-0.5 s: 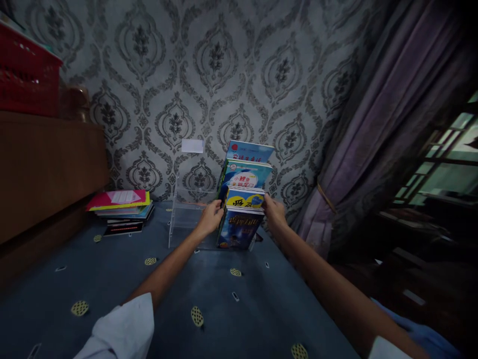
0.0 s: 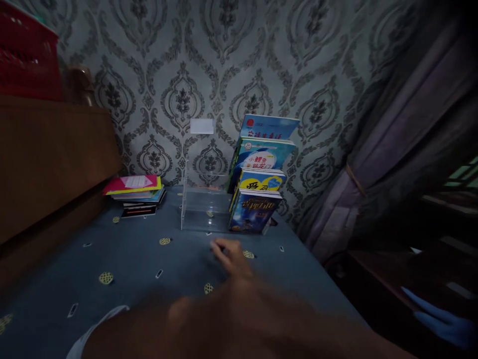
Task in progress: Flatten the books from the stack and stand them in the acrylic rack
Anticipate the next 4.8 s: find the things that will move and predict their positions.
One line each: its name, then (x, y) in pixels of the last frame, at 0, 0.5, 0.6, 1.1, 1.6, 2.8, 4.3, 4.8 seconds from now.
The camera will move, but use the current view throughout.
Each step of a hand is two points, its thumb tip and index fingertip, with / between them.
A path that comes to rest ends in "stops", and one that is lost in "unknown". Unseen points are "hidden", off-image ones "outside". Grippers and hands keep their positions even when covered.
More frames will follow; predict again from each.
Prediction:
pink picture book: (133, 183) (133, 183) (133, 183) (137, 181) (135, 182) (132, 231) (203, 325) (212, 336)
right hand: (211, 243)/(216, 259) (149, 283)/(154, 296) (149, 282)/(154, 296) (151, 284)/(157, 296) (151, 284)/(158, 296) (153, 278)/(156, 294) (200, 286)/(193, 265) (251, 337)/(230, 315)

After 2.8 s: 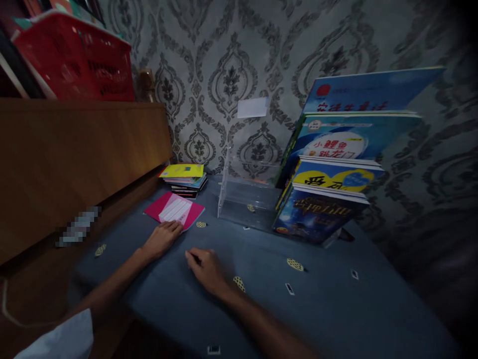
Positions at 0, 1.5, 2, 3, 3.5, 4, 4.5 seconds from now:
pink picture book: (175, 210) (226, 313) (231, 328) (243, 304) (238, 297) (234, 292) (236, 292)
left hand: (178, 234)/(185, 230) outside/(214, 344) outside/(213, 349) (221, 242)/(221, 232) (220, 255)/(226, 247) (224, 251)/(229, 243) (242, 257)/(248, 248)
right hand: (186, 253)/(188, 268) (229, 276)/(225, 254) (281, 355)/(258, 319) (275, 292)/(270, 289) (269, 285)/(260, 281) (262, 264)/(255, 265) (266, 264)/(258, 262)

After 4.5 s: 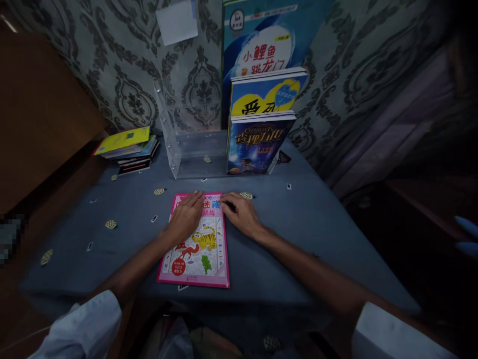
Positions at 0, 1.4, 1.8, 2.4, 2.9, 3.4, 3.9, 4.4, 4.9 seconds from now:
pink picture book: (196, 236) (196, 234) (197, 234) (196, 235) (197, 219) stops
left hand: (202, 206)/(207, 197) (219, 214)/(228, 206) (220, 240)/(230, 228) (218, 291)/(234, 274) (218, 263)/(232, 251) (206, 249)/(214, 221) (193, 200)/(191, 186) (174, 240)/(180, 219) (188, 293)/(194, 259)
right hand: (222, 203)/(216, 204) (226, 198)/(217, 189) (224, 202)/(215, 196) (224, 204)/(214, 198) (222, 206)/(213, 198) (219, 214)/(214, 201) stops

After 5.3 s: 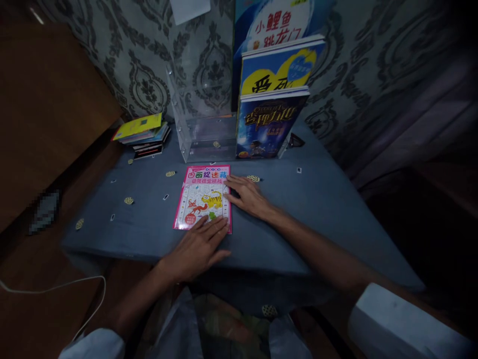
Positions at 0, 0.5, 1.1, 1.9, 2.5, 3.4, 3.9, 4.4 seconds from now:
left hand: (229, 252)/(234, 227) (223, 178)/(222, 176) (227, 177)/(222, 173) (225, 172)/(221, 179) (226, 174)/(222, 178) (210, 232)/(218, 221) (207, 230)/(218, 223) (206, 221)/(214, 211)
right hand: (225, 195)/(220, 184) (227, 191)/(223, 192) (227, 191)/(228, 201) (240, 173)/(234, 156) (234, 175)/(226, 168) (220, 184)/(217, 175) (213, 213)/(212, 186) (212, 228)/(210, 190)

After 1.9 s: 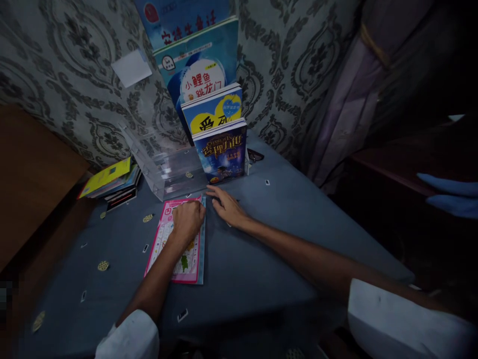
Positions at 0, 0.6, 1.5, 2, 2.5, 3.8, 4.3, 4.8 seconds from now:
left hand: (200, 205)/(199, 211) (201, 206)/(199, 210) (198, 281)/(203, 265) (194, 280)/(204, 266) (190, 268)/(197, 252) (177, 218)/(179, 207) (180, 217)/(183, 206) (181, 217)/(184, 205)
right hand: (214, 201)/(204, 186) (209, 204)/(201, 199) (198, 219)/(194, 208) (197, 255)/(190, 222) (199, 275)/(190, 228) (179, 243)/(178, 218) (181, 231)/(183, 207) (182, 229)/(187, 206)

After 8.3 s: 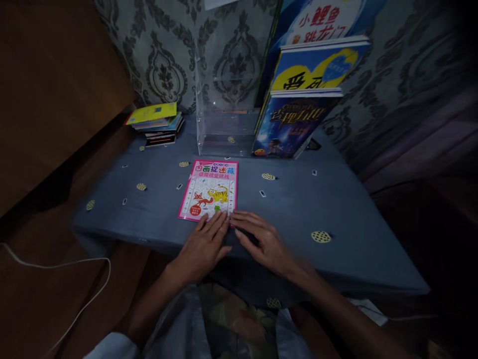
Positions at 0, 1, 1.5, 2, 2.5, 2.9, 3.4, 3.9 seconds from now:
pink picture book: (211, 189) (211, 191) (213, 193) (212, 193) (217, 189) (240, 165) (231, 192) (231, 193)
left hand: (229, 245)/(231, 220) (184, 225)/(191, 214) (191, 209)/(192, 198) (195, 170)/(191, 168) (210, 169)/(208, 166) (208, 173)/(219, 163) (207, 191)/(215, 183) (206, 169)/(214, 161)
right hand: (237, 232)/(223, 221) (191, 195)/(186, 182) (219, 177)/(217, 167) (226, 191)/(224, 182) (232, 182)/(235, 167) (272, 167)/(260, 162) (248, 194)/(237, 193) (211, 176)/(210, 166)

